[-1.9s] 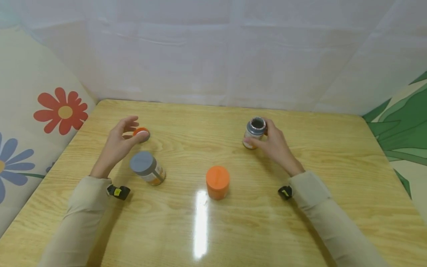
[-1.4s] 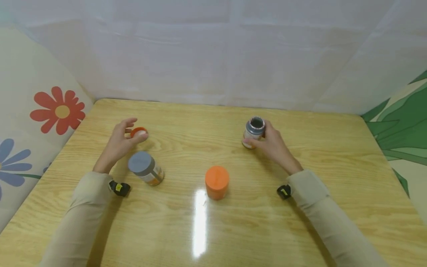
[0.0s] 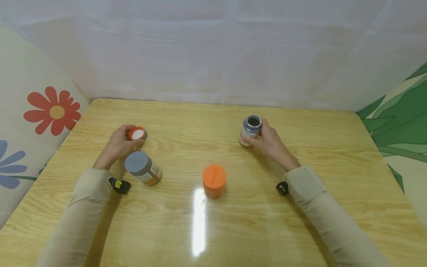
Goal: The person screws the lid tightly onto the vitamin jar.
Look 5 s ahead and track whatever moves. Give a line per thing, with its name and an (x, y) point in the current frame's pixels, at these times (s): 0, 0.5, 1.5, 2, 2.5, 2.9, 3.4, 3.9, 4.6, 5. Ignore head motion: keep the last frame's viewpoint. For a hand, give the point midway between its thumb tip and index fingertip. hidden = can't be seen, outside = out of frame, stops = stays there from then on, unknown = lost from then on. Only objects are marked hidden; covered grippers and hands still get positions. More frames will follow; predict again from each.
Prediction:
gray lid with orange inside: (137, 134) (137, 131) (135, 127) (139, 129) (147, 134) (153, 138) (159, 142) (165, 145) (172, 151) (175, 158)
vitamin jar with foil-edged rim: (250, 131) (250, 132) (253, 140) (254, 144) (255, 147) (257, 151) (258, 157) (258, 163) (257, 171) (257, 176)
left hand: (138, 133) (137, 129) (135, 124) (140, 127) (148, 133) (154, 138) (160, 144) (165, 147) (174, 154) (175, 161)
right hand: (250, 129) (251, 131) (253, 139) (253, 144) (254, 148) (255, 152) (255, 159) (256, 165) (255, 175) (254, 181)

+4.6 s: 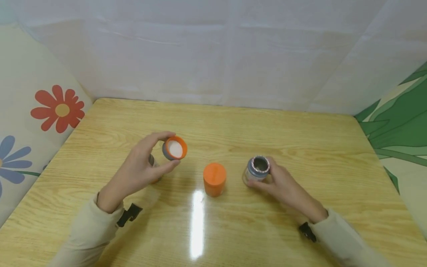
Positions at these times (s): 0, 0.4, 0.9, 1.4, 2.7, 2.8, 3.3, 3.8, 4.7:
gray lid with orange inside: (175, 148) (178, 155) (182, 161) (187, 166) (219, 192) (221, 194) (233, 203) (235, 208) (235, 218)
vitamin jar with foil-edged rim: (257, 170) (256, 175) (255, 182) (253, 185) (241, 203) (240, 204) (241, 210) (235, 215) (234, 224)
left hand: (177, 151) (178, 158) (185, 162) (191, 166) (222, 195) (226, 197) (239, 207) (241, 213) (240, 221)
right hand: (254, 174) (254, 179) (251, 188) (250, 193) (237, 212) (236, 213) (232, 211) (229, 214) (228, 222)

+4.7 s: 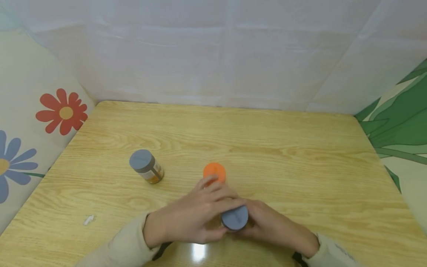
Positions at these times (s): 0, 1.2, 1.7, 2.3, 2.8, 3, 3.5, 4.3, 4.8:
left hand: (239, 219) (244, 223) (239, 219) (247, 225) (239, 221) (238, 221) (242, 221) stops

